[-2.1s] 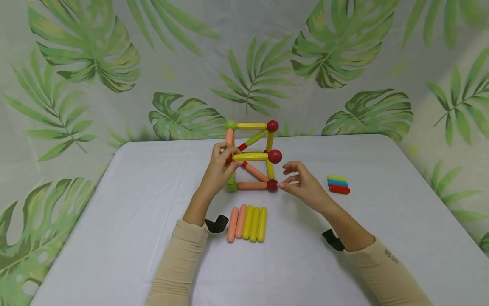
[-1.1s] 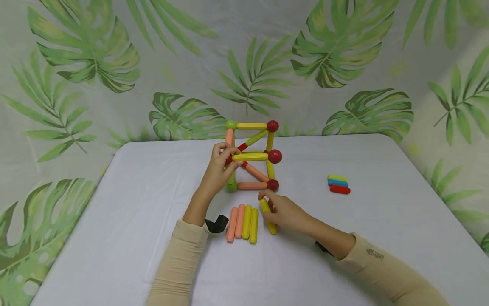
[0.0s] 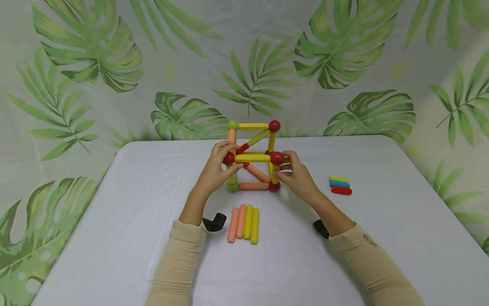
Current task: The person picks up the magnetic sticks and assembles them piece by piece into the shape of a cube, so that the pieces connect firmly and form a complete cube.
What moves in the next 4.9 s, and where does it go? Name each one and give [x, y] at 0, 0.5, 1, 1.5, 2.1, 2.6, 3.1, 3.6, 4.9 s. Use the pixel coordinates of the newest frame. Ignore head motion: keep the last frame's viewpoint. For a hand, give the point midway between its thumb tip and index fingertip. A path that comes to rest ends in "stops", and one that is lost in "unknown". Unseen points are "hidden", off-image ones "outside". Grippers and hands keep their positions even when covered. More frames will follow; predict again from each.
long pink magnetic stick: [234, 224] [234, 224] [234, 224] [232, 228] [224, 226] [223, 193] [224, 191] [241, 183] [247, 184]
short red magnetic stick: [342, 190] [342, 190] [341, 191] [340, 191] [326, 189] [293, 185] [266, 182] stops
left hand: [243, 157] [238, 157] [228, 180] [241, 218] [234, 214] [226, 183] [226, 184] [235, 182] [254, 183]
right hand: [278, 163] [281, 161] [318, 170] [337, 191] [323, 189] [292, 185] [266, 186] stops

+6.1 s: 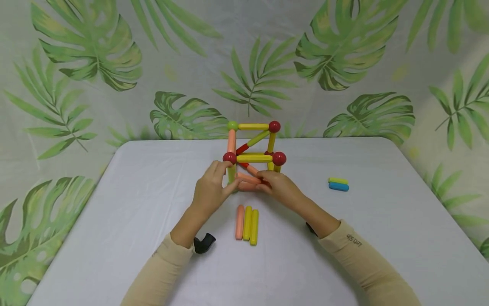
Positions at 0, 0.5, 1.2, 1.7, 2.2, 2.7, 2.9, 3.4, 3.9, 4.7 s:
long yellow magnetic stick: [277, 169] [277, 169] [277, 169] [276, 174] [273, 182] [265, 184] [265, 183] [263, 184] [242, 177] [236, 176]
long pink magnetic stick: [248, 178] [248, 172] [248, 170] [249, 170] [246, 168] [243, 165] [244, 167] hidden hidden hidden
short red magnetic stick: [266, 183] [264, 179] [262, 178] [266, 181] [261, 181] [255, 182] [256, 182] [253, 179] hidden hidden
left hand: [240, 172] [241, 161] [240, 160] [236, 158] [234, 151] [233, 142] [243, 149] [269, 169] [247, 159] [239, 158]
right hand: [259, 185] [259, 180] [260, 176] [280, 158] [275, 168] [273, 168] [290, 149] [288, 140] [287, 151] [289, 164]

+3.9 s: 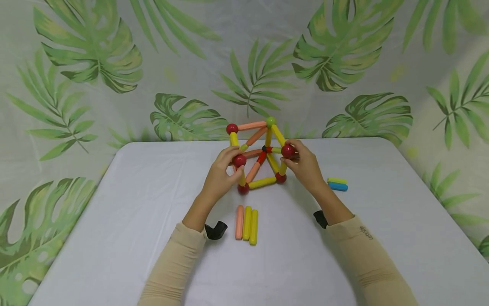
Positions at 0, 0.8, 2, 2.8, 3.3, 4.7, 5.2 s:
long yellow magnetic stick: [254, 227] [254, 227] [252, 212] [261, 159] stops
long pink magnetic stick: [240, 222] [240, 222] [240, 222] [240, 222] [240, 222] [233, 228] [228, 196]
short blue magnetic stick: [338, 186] [338, 186] [338, 186] [338, 186] [338, 186] [336, 188] [324, 178]
left hand: [246, 159] [238, 159] [240, 159] [240, 159] [242, 159] [245, 217] [236, 188]
right hand: [286, 152] [288, 164] [260, 211] [268, 162] [265, 163] [336, 188] [322, 177]

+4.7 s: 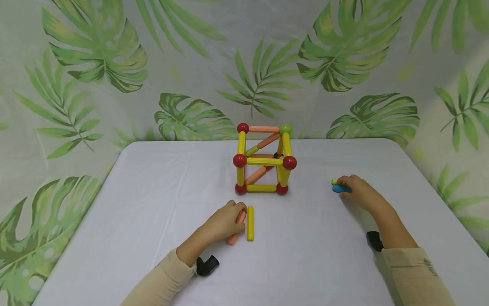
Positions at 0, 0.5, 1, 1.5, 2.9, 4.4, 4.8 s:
long pink magnetic stick: [237, 228] [232, 197] [225, 182] [230, 183] [250, 187] [257, 179] [257, 174]
short blue magnetic stick: [341, 189] [329, 179] [292, 188] [271, 184] [272, 184] [273, 182] [272, 179]
left hand: [248, 217] [239, 188] [229, 177] [232, 180] [259, 185] [248, 168] [248, 164]
right hand: [340, 189] [327, 178] [291, 190] [273, 187] [272, 187] [267, 184] [266, 179]

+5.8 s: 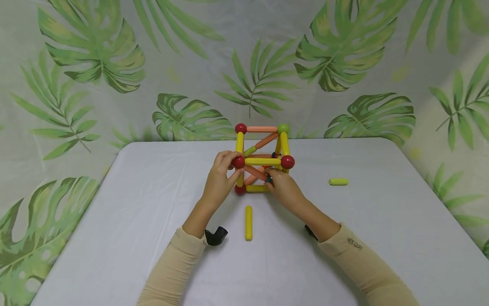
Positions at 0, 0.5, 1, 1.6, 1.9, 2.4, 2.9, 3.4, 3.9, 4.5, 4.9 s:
long yellow magnetic stick: [248, 223] [248, 223] [248, 223] [249, 224] [249, 219] [247, 201] [237, 176] [256, 136] [258, 136] [247, 140] [256, 138]
short lime green magnetic stick: [338, 181] [338, 181] [338, 181] [338, 181] [339, 187] [316, 156] [282, 147] [279, 150] stops
left hand: [246, 163] [244, 160] [245, 161] [253, 211] [253, 219] [254, 192] [238, 169] [251, 131] [253, 130] [255, 137] [259, 132]
right hand: [267, 178] [279, 174] [288, 164] [326, 174] [337, 189] [315, 153] [284, 145] [278, 150] stops

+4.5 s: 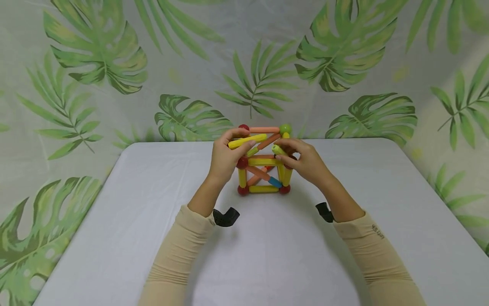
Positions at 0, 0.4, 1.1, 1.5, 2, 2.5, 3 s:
long yellow magnetic stick: [248, 140] [257, 138] [257, 131] [257, 133] [258, 136] stops
left hand: [255, 137] [260, 131] [251, 137] [249, 140] [250, 132] [252, 133] [246, 133]
right hand: [279, 151] [278, 152] [269, 142] [268, 143] [268, 145] [268, 147] [275, 139]

